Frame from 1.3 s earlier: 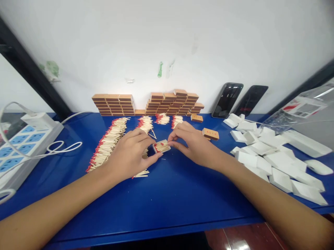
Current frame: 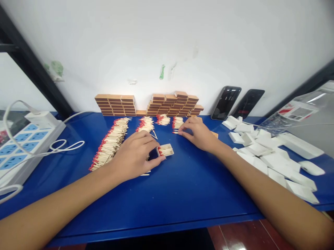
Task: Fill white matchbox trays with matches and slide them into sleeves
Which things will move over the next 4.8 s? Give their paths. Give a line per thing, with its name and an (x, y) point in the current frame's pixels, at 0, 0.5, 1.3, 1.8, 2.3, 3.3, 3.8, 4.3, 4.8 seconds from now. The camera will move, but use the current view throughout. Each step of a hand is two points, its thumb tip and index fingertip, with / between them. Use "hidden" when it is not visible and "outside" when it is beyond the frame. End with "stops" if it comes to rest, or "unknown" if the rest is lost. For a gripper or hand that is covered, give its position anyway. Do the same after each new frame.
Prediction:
pinch of red-tipped matches: (177, 132) (177, 134) (176, 135) (170, 141) (164, 147) hidden hidden hidden hidden
pinch of red-tipped matches: hidden hidden hidden hidden hidden hidden (178, 130) (176, 134) (165, 146)
right hand: (180, 131)/(180, 133) (181, 132)/(181, 135) (179, 132)/(181, 136) (174, 139)/(176, 143) (167, 145)/(168, 149) (180, 131)/(177, 129) (180, 131)/(179, 131) (179, 132)/(180, 136) (169, 144)/(170, 147)

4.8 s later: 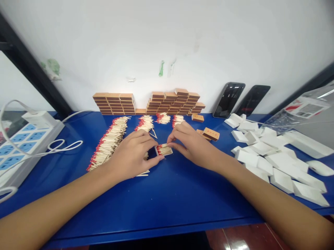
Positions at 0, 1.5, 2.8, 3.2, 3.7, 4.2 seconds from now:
pinch of red-tipped matches: hidden (178, 134) (176, 136) (165, 147) (164, 149) hidden
right hand: (169, 143)/(170, 146) (182, 130)/(183, 134) (177, 134)/(181, 137) (169, 146)/(171, 149) (168, 149)/(169, 151) (200, 126)/(208, 125)

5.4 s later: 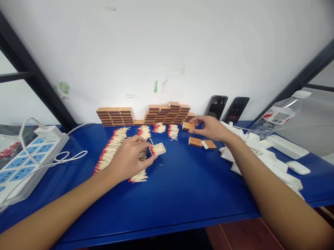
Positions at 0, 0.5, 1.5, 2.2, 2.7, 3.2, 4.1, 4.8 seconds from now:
orange matchbox sleeve: (188, 126) (171, 142) (164, 155) (197, 139) stops
orange matchbox with protruding white tray: (209, 144) (209, 144) (209, 144) (209, 144) (209, 144) (215, 137) (199, 136) (195, 136)
left hand: (156, 155)/(154, 148) (155, 152)/(151, 144) (162, 171)/(159, 147) (162, 166)/(158, 146) (162, 165)/(158, 147) (162, 167)/(158, 149) (162, 170)/(158, 151) (162, 167)/(158, 156)
right hand: (189, 132)/(190, 125) (173, 150)/(170, 140) (169, 167)/(161, 150) (196, 144)/(197, 139) (198, 148)/(198, 141) (212, 143)/(212, 138) (198, 145)/(199, 140) (189, 124)/(191, 114)

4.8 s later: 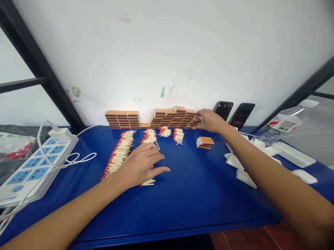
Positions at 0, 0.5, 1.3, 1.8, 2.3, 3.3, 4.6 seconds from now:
orange matchbox sleeve: (145, 125) (145, 125) (145, 127) (145, 124) (148, 126) hidden (154, 124)
stack of orange matchbox sleeves: (158, 118) (158, 118) (158, 118) (158, 118) (158, 118) (158, 118) (183, 103)
left hand: (170, 171)/(165, 160) (168, 169)/(164, 161) (168, 169)/(163, 166) (169, 169)/(161, 167) (169, 170)/(161, 168) (168, 170)/(161, 169) (166, 167)/(159, 167)
right hand: (194, 127)/(196, 118) (194, 125)/(199, 112) (145, 128)/(148, 123) (145, 123)/(145, 121) (148, 125)/(150, 125) (162, 123)/(164, 108) (180, 112)/(187, 91)

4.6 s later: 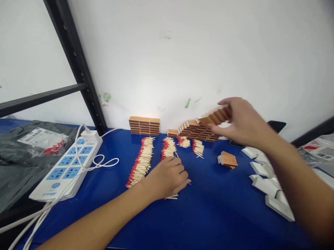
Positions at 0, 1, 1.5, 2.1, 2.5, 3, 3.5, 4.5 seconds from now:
stack of orange matchbox sleeves: (215, 117) (228, 147) (233, 148) stops
white matchbox tray: hidden hidden hidden hidden (273, 168) (188, 167) (191, 177) (188, 177)
left hand: (191, 181)/(182, 179) (190, 182)/(181, 180) (189, 178)/(182, 177) (188, 173)/(180, 173) (187, 173)/(181, 172) (190, 176)/(189, 165) (193, 185)/(192, 171) (188, 184)/(186, 175)
right hand: (209, 125)/(218, 105) (222, 140)/(231, 137) (251, 160)/(260, 164) (249, 156)/(251, 158) (260, 163)/(263, 167) (196, 177)/(193, 168) (203, 157)/(204, 157) (204, 157)/(206, 160)

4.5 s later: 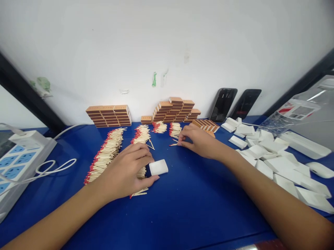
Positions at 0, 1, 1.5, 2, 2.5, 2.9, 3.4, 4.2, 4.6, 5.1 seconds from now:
white matchbox tray: (158, 167) (160, 166) (160, 167) (160, 166) (160, 166) (159, 162) (161, 164) (161, 165) (161, 165) (158, 160)
pinch of red-tipped matches: (175, 144) (176, 145) (175, 145) (175, 145) (172, 146) (159, 161) (160, 168) (161, 168) (161, 168) hidden
pinch of red-tipped matches: hidden hidden hidden hidden hidden hidden (175, 136) (175, 136) (176, 138) (171, 142)
left hand: (158, 175)/(156, 166) (159, 175)/(157, 166) (159, 174)/(157, 166) (158, 174)/(157, 164) (157, 174)/(154, 164) (158, 170)/(154, 161) (159, 171)/(155, 162) (159, 172)/(156, 164) (158, 171)/(155, 163) (157, 168)/(152, 160)
right hand: (179, 141)/(181, 144) (183, 144)/(186, 147) (177, 146)/(181, 147) (178, 146)/(181, 146) (176, 144)/(179, 148) (166, 159)/(168, 163) (178, 138)/(179, 139) (181, 136)/(182, 139) (180, 137)/(181, 139) (176, 140)/(178, 143)

